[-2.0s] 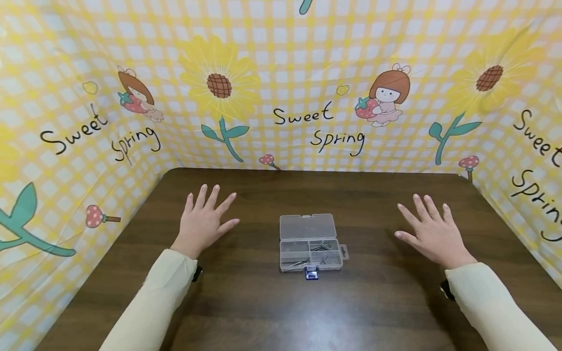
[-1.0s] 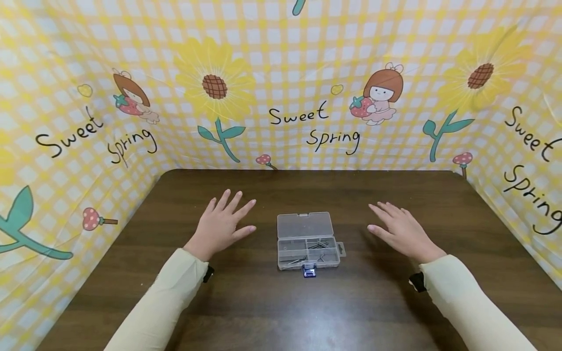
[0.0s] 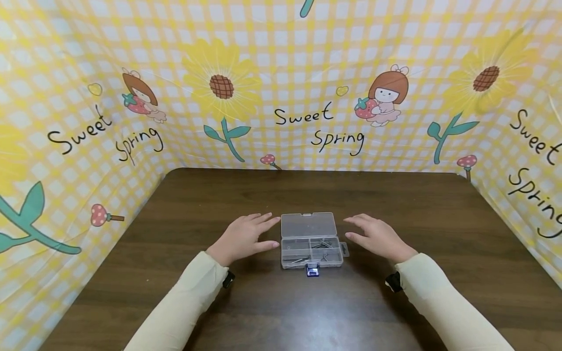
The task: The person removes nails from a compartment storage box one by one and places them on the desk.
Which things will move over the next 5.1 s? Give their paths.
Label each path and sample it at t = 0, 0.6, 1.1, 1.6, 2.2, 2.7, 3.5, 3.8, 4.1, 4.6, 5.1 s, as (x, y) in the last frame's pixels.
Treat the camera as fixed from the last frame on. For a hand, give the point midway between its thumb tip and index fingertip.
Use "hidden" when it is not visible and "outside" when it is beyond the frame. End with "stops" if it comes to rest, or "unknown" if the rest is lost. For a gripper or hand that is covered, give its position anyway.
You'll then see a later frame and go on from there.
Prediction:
left hand: (270, 231) (276, 240) (280, 246) (280, 250) stops
right hand: (335, 227) (324, 232) (319, 239) (319, 242) (316, 244) (319, 245) (320, 245) (319, 245) (320, 243) (319, 245) (320, 237)

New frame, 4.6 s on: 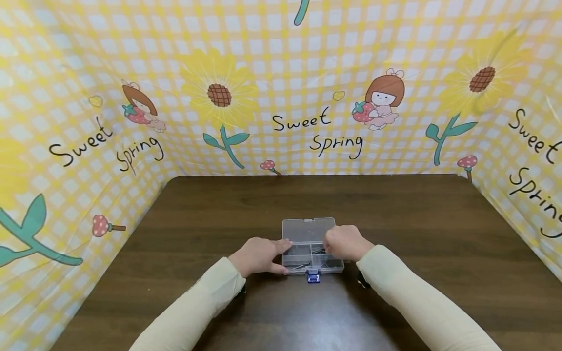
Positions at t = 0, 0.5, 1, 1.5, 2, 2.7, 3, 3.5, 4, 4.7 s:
thin metal nail: (328, 249) (332, 243) (348, 236) (368, 230) (371, 230) (367, 234) (366, 236) (365, 237) (365, 237) hidden
right hand: (320, 249) (321, 242) (340, 236) (358, 228) (362, 228) (358, 232) (357, 234) (356, 236) (352, 235) (331, 236)

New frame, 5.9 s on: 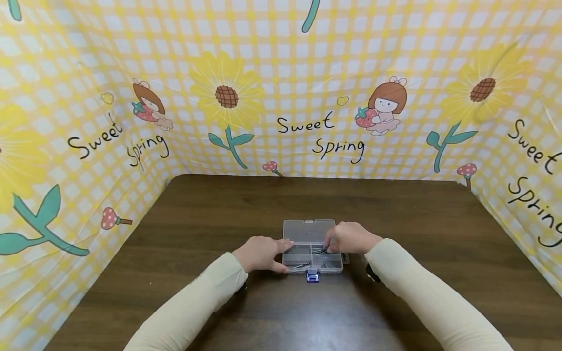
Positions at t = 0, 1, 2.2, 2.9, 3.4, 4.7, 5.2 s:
thin metal nail: hidden hidden (325, 247) (341, 241) (354, 238) (364, 247) (364, 248)
right hand: (318, 248) (316, 250) (313, 245) (335, 239) (347, 237) (356, 247) (356, 247)

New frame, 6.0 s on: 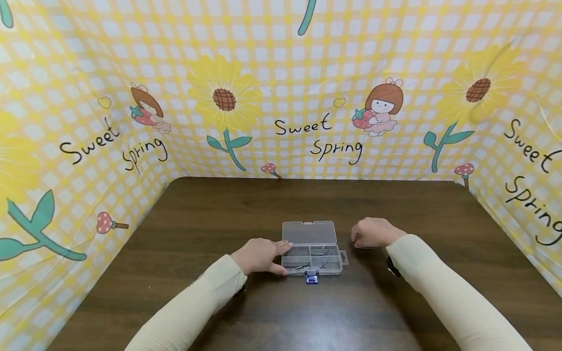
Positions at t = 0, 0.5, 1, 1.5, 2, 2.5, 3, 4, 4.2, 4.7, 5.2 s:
thin metal nail: hidden hidden hidden hidden hidden hidden hidden (327, 241) (330, 237) (351, 238) (367, 242)
right hand: (346, 243) (337, 242) (323, 240) (312, 243) (310, 248) (312, 251) (312, 251) (322, 237) (325, 233) (346, 234) (364, 235)

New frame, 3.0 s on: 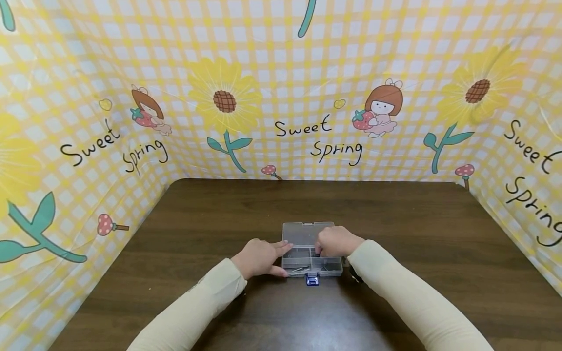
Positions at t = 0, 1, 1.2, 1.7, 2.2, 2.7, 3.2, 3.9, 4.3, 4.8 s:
thin metal nail: hidden (327, 242) (330, 238) (351, 239) (367, 243) (365, 253) stops
right hand: (312, 252) (323, 238) (325, 234) (347, 235) (365, 236) (363, 244) (360, 246) (361, 248) (347, 245) (330, 244)

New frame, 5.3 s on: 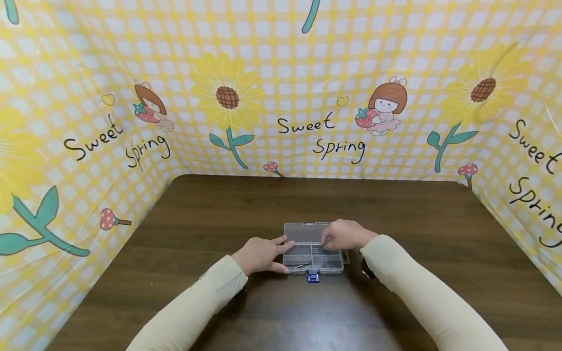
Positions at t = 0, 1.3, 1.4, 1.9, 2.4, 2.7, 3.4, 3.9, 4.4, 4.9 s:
thin metal nail: hidden hidden hidden (322, 252) (328, 246) (332, 245) (358, 250) (373, 257) stops
right hand: (316, 246) (312, 251) (313, 251) (314, 250) (318, 245) (321, 245) (348, 247) (361, 255) stops

